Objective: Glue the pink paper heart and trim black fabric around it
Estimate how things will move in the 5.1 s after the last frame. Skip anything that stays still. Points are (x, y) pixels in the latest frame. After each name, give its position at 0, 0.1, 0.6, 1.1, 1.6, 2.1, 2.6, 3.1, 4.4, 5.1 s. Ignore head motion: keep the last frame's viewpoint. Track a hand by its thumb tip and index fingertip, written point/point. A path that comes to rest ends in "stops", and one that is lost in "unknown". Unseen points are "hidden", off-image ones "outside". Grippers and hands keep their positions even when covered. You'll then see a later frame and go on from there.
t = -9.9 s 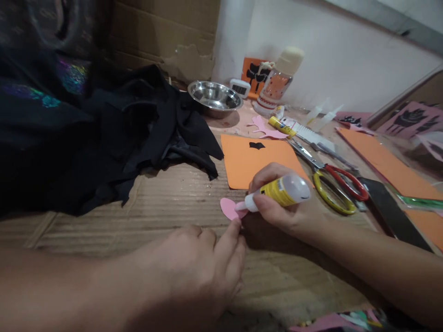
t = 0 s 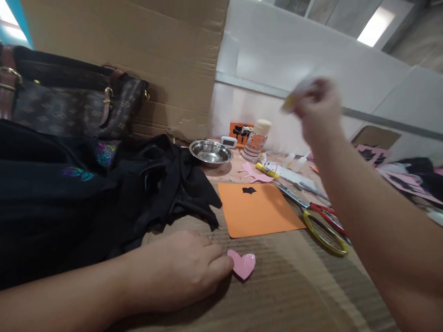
pink paper heart: (242, 265) (242, 265) (242, 264) (240, 261) (238, 261) (239, 261) (238, 263) (233, 261) stops
glue bottle with yellow label: (299, 95) (246, 151) (230, 172) (232, 174) (232, 174) (232, 174) (232, 174) (232, 174) (267, 220) (265, 254)
left hand: (216, 265)/(215, 273) (217, 265)/(216, 273) (218, 268)/(216, 272) (221, 270)/(222, 269) (220, 270)/(213, 272) (219, 271)/(215, 274) (224, 271)/(217, 273) (222, 265)/(215, 268) (223, 269)/(215, 273) (223, 272)/(220, 271)
right hand: (291, 93)/(289, 93) (247, 145)/(245, 144) (233, 176)/(224, 169) (277, 284)/(267, 290) (268, 291)/(260, 296) (270, 290)/(263, 293) (267, 297)/(260, 295) (273, 279)/(271, 282) (273, 225)/(258, 208) (274, 257)/(254, 249)

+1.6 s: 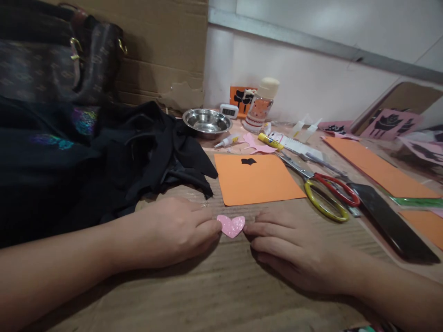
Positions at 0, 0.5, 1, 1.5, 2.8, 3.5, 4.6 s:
glue bottle with yellow label: (228, 141) (228, 141) (228, 141) (228, 141) (261, 186) (258, 219) (253, 226)
right hand: (258, 251)/(250, 255) (260, 251)/(253, 253) (257, 256)/(250, 254) (264, 242)/(262, 244) (268, 192)/(254, 177) (267, 222)/(248, 216) (264, 228)/(243, 218)

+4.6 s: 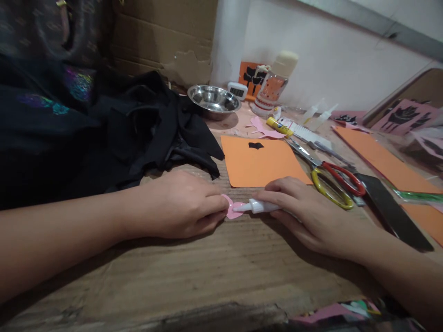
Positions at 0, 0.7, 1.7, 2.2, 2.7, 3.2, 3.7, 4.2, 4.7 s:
pink paper heart: (233, 208) (237, 206) (234, 206) (239, 203) (273, 179) (334, 134) (293, 153) (282, 160) (259, 140)
glue bottle with yellow label: (262, 207) (296, 187) (266, 212) (407, 236) hidden hidden (407, 123) (374, 138) (356, 114)
left hand: (221, 214)/(221, 212) (224, 209)/(220, 209) (224, 211)/(218, 211) (224, 207)/(224, 206) (238, 199)/(261, 179) (262, 173)/(315, 134) (256, 177)/(292, 147) (275, 160)/(264, 165) (254, 133)/(253, 149)
right hand: (272, 211)/(250, 200) (297, 199)/(280, 180) (275, 219)/(249, 209) unknown

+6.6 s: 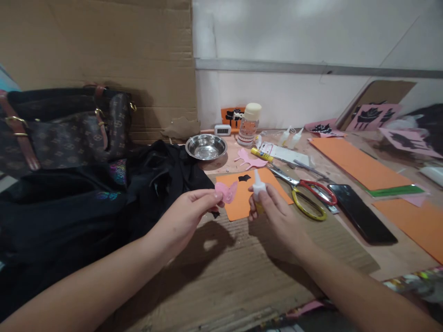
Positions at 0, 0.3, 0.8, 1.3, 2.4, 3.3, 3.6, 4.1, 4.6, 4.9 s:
pink paper heart: (226, 192) (224, 189) (230, 193) (228, 193) (230, 195) (229, 196) (228, 194) (222, 192) (204, 213) (205, 213)
glue bottle with yellow label: (260, 192) (253, 205) (245, 209) (246, 208) (245, 209) (248, 207) (260, 188) (317, 130) (255, 148) (236, 153)
left hand: (230, 195)/(230, 204) (228, 192)/(229, 199) (230, 198)/(232, 205) (227, 197)/(235, 198) (225, 191)/(234, 196) (229, 196)/(237, 207) (229, 193)/(232, 201) (221, 189)/(228, 195) (207, 220)/(208, 220) (209, 221)/(210, 221)
right hand: (259, 191)/(251, 197) (253, 209)/(246, 204) (243, 217)/(237, 206) (244, 215)/(238, 207) (243, 216)/(237, 206) (245, 213)/(239, 205) (261, 184)/(255, 191) (298, 130)/(296, 128) unknown

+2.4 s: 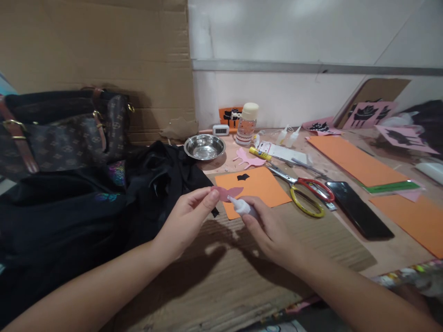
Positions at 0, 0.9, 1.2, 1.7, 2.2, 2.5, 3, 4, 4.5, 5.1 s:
pink paper heart: (228, 194) (227, 194) (225, 192) (220, 191) (203, 212) (204, 212) (202, 216) (216, 229) (228, 228) (241, 238)
glue bottle with yellow label: (243, 207) (245, 205) (257, 186) (312, 128) (253, 147) (234, 153) stops
left hand: (222, 190)/(232, 195) (226, 195)/(234, 205) (226, 192)/(229, 199) (218, 188)/(225, 194) (205, 218)/(206, 219) (207, 220)/(208, 220) (206, 226)/(206, 223) (218, 240)/(222, 236) (217, 234)/(219, 220) (201, 220)/(202, 203)
right hand: (241, 214)/(235, 204) (243, 211)/(237, 203) (258, 182)/(252, 190) (294, 128)/(292, 126) unknown

